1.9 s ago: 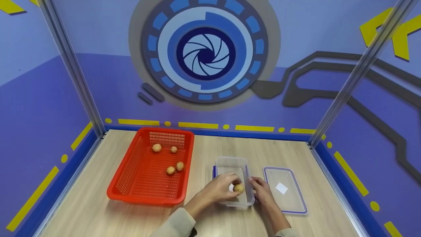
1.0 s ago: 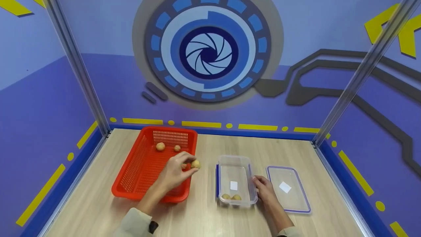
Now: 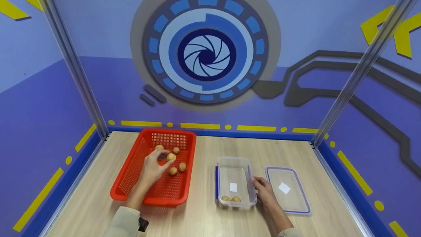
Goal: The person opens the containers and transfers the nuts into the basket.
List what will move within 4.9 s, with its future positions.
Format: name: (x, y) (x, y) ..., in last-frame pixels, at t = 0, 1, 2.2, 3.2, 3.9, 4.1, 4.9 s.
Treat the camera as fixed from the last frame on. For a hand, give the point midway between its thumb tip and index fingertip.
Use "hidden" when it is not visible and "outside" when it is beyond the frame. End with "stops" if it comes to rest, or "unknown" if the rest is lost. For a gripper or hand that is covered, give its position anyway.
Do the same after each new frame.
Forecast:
walnut: (171, 157) (168, 159) (167, 160) hidden (150, 170) stops
left hand: (175, 158) (171, 161) (170, 161) (172, 159) (206, 164) (217, 169) (240, 188)

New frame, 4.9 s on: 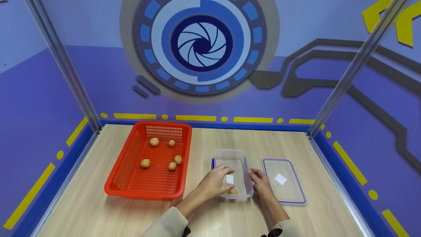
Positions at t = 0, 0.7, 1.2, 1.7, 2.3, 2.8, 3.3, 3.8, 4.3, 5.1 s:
left hand: (236, 181) (240, 186) (240, 188) (238, 190) (236, 192) (236, 192) (236, 191) (237, 191) stops

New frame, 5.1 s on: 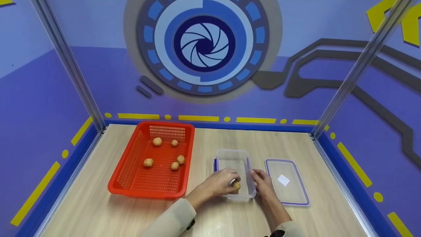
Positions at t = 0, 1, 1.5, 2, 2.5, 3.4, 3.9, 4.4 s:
walnut: (236, 186) (213, 161) (187, 149) (176, 147) (174, 149) (148, 152) stops
left hand: (239, 188) (216, 164) (191, 152) (180, 148) (177, 150) (176, 151) (191, 149) (218, 161)

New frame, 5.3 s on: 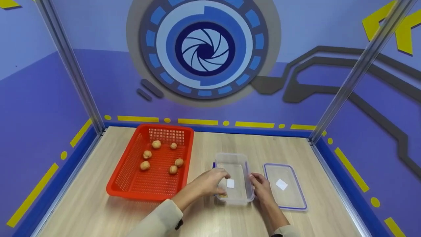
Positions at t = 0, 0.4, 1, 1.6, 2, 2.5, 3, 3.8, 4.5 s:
walnut: (222, 195) hidden hidden hidden hidden (227, 189) (228, 188) (214, 169) (183, 148)
left hand: (230, 188) (230, 191) (229, 192) (226, 193) (228, 194) (227, 193) (232, 190) (220, 172) (189, 150)

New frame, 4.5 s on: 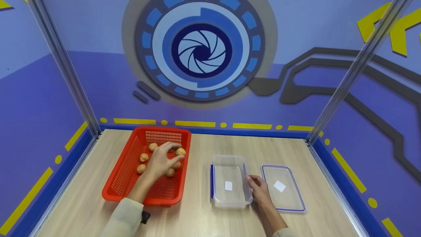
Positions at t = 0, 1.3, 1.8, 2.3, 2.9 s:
walnut: (180, 152) (167, 153) stops
left hand: (186, 153) (170, 155) (170, 155) (174, 153) (194, 158)

